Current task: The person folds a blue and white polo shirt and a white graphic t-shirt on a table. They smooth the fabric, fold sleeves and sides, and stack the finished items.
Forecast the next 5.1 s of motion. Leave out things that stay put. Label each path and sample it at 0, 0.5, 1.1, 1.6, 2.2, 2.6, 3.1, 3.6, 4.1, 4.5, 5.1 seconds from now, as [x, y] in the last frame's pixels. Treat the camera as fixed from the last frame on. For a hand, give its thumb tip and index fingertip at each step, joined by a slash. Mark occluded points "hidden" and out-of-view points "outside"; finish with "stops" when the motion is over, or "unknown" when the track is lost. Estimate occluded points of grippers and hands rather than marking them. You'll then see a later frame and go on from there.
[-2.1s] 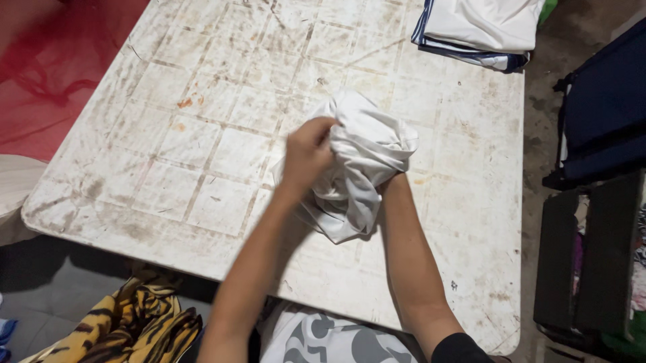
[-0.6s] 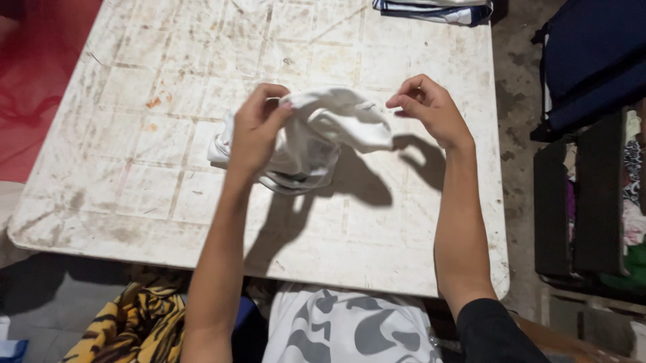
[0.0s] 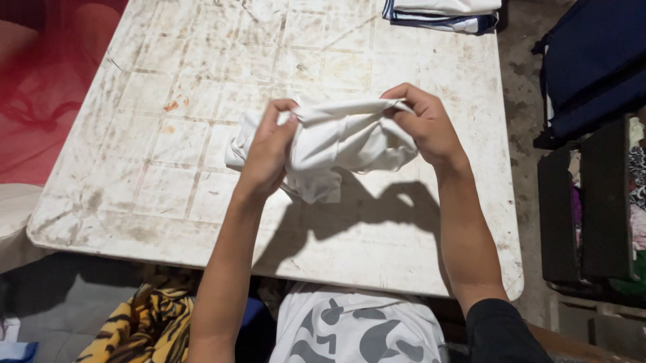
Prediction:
white graphic t-shirt: [321, 146] [337, 145] [300, 136] [324, 141] [324, 149] [326, 152] [335, 149] [364, 128] [355, 141] [376, 122] [344, 108]
left hand: [294, 120]/[296, 111] [327, 136]/[317, 118] [360, 139]/[348, 132] [313, 122]/[308, 123] [305, 113]/[303, 116] [338, 86]/[334, 86] [332, 121]/[336, 99] [300, 147]/[295, 123] [333, 99]/[327, 89] [387, 60]/[388, 40] [310, 113]/[303, 100]
right hand: [391, 113]/[382, 104] [403, 90]/[379, 84] [386, 122]/[407, 59] [397, 115]/[399, 61] [397, 109]/[388, 85] [389, 118]/[391, 92] [440, 93]/[439, 72] [527, 81]/[528, 61] [468, 105]/[478, 74] [328, 159]/[330, 124] [379, 54]/[338, 52]

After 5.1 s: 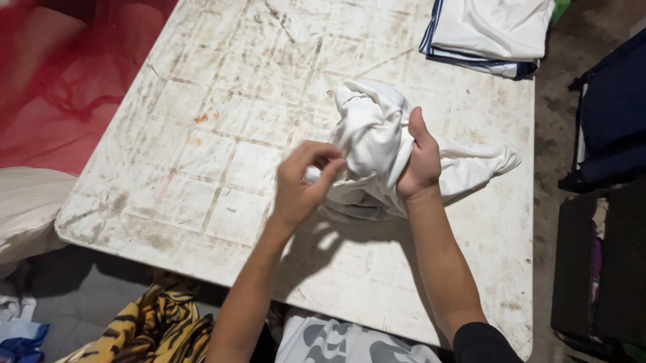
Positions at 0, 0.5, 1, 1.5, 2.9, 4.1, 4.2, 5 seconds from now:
white graphic t-shirt: [376, 156] [382, 165] [380, 183] [365, 175] [354, 184] [397, 188] [390, 197] [466, 224]
left hand: [341, 159]/[335, 146] [331, 164]/[330, 151] [290, 187]/[275, 181] [235, 167]/[235, 158] [332, 141]/[336, 114] [331, 200]/[319, 178] [328, 224]/[326, 198] unknown
right hand: [418, 106]/[375, 98] [423, 117]/[404, 121] [467, 116]/[461, 123] [426, 121]/[420, 111] [376, 153]/[365, 125] [544, 136]/[535, 135] [545, 146]/[535, 155] [595, 67]/[595, 56]

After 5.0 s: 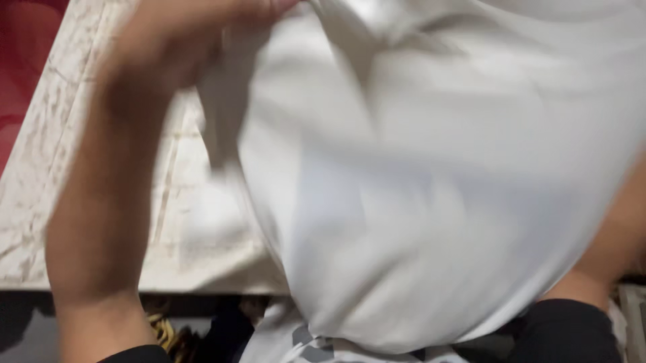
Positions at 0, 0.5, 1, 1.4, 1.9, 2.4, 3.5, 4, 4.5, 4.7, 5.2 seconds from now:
white graphic t-shirt: [424, 182] [332, 136] stops
right hand: [522, 12]/[521, 1] [351, 58]/[354, 39] [367, 90]/[373, 66] [364, 90]/[396, 48] [348, 97]/[355, 73] [345, 104]/[358, 74] [340, 116]/[349, 78] [342, 121]/[343, 83] [339, 120]/[342, 79] [341, 123]/[342, 85] [341, 123]/[341, 86]

